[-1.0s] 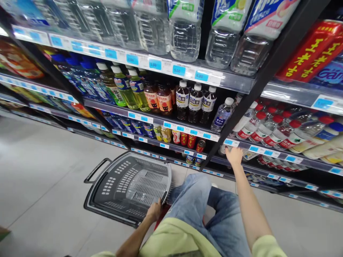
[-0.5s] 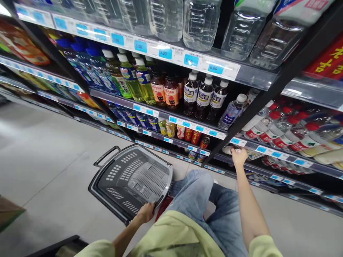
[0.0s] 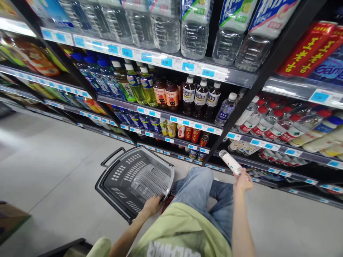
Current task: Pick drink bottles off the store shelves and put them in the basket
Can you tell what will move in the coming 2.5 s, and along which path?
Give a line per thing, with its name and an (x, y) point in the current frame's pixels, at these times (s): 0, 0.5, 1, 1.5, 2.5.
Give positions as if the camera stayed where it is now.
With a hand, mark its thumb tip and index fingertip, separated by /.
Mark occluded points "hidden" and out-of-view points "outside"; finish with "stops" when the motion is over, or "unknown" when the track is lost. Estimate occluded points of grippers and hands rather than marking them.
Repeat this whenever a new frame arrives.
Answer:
small clear drink bottle with white label: (231, 163) (212, 196) (202, 196) (201, 199) (186, 195)
left hand: (165, 201)/(166, 195) (203, 199)/(205, 183) (190, 189)/(188, 190) (189, 202)/(188, 189) (185, 194)/(187, 191)
right hand: (244, 167)/(244, 173) (229, 198)/(227, 203) (219, 193)/(217, 196) (217, 193)/(217, 196) (184, 212)/(189, 191)

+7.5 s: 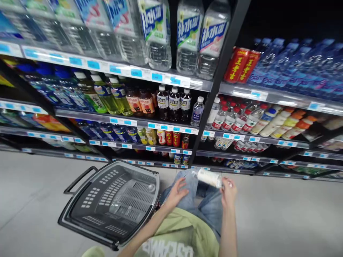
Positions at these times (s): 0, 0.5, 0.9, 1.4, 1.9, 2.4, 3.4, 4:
small clear drink bottle with white label: (210, 178) (185, 192) (185, 193) (189, 195) (187, 196) (184, 199) (182, 195) (181, 196)
left hand: (188, 190)/(186, 178) (174, 194)/(175, 186) (175, 202)/(174, 188) (177, 202)/(176, 196) (175, 206)/(175, 193) (169, 193)/(171, 204) (169, 190)/(165, 204) (168, 192)/(168, 193)
right hand: (222, 176)/(225, 180) (204, 189)/(204, 186) (205, 188)/(204, 184) (208, 187)/(206, 185) (203, 185)/(201, 190) (202, 190)/(202, 188) (198, 190)/(198, 194) (196, 191)/(198, 195)

